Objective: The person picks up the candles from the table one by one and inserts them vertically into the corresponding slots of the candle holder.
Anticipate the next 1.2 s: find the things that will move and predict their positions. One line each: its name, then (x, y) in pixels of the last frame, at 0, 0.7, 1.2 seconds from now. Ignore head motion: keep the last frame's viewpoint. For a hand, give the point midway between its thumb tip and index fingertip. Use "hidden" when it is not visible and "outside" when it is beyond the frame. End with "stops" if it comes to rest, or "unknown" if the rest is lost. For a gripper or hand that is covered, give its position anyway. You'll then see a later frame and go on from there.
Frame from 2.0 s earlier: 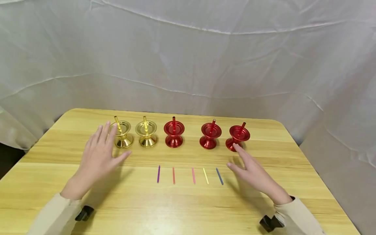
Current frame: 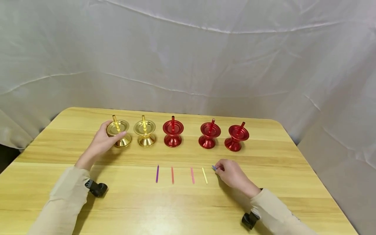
blue candle: (215, 169) (195, 143) (179, 125)
right hand: (216, 170) (194, 140) (178, 124)

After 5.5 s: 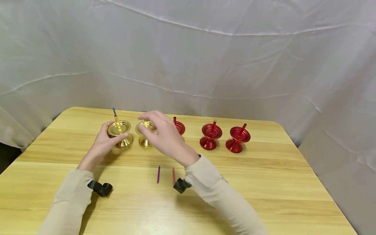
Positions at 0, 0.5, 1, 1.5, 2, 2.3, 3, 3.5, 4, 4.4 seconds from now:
yellow candle: hidden (207, 177) (207, 177) (207, 177) (207, 177) (207, 177) (207, 175) (207, 176) (205, 172) (202, 169)
left hand: (121, 127) (121, 127) (121, 127) (114, 123) (122, 125) (137, 127) (145, 126) stops
right hand: (140, 122) (169, 138) (193, 144) (207, 151) (211, 166) (210, 170) (206, 175) (206, 177) (208, 175) (203, 171)

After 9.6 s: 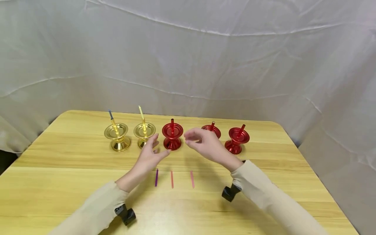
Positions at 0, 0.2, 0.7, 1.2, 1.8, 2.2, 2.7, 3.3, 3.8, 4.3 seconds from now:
pink candle: (192, 180) (192, 180) (192, 180) (192, 180) (193, 179) (193, 175) (192, 171) (195, 149) (188, 132) (178, 112)
left hand: (164, 142) (165, 136) (167, 131) (169, 129) (172, 130) stops
right hand: (186, 140) (192, 152) (197, 171) (195, 175) (191, 178) (194, 177) (192, 170) (195, 147) (188, 129) (178, 110)

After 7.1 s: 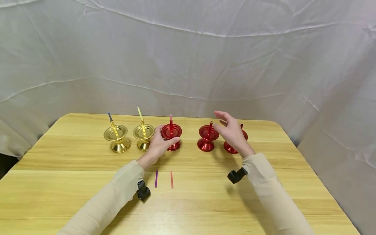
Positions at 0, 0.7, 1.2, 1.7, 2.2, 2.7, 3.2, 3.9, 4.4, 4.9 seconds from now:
purple candle: (156, 179) (156, 179) (156, 179) (156, 179) (156, 179) (156, 179) (157, 177) (164, 164) (178, 139) (201, 119)
left hand: (172, 132) (172, 131) (173, 131) (170, 132) (167, 150) (159, 168) (160, 177) (165, 167) (181, 141) (204, 118)
right hand: (215, 118) (210, 131) stops

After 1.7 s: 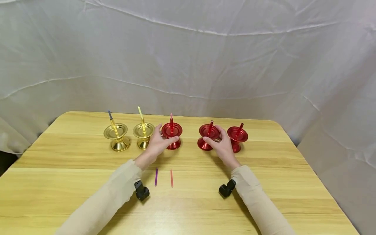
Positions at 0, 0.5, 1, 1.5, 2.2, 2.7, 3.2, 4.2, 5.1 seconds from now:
purple candle: (156, 178) (156, 178) (156, 178) (157, 176) (164, 163) (178, 138) (202, 118) (212, 114) (213, 115)
left hand: (170, 131) (167, 149) (159, 167) (160, 176) (165, 166) (181, 140) (204, 117) (213, 112) (215, 114)

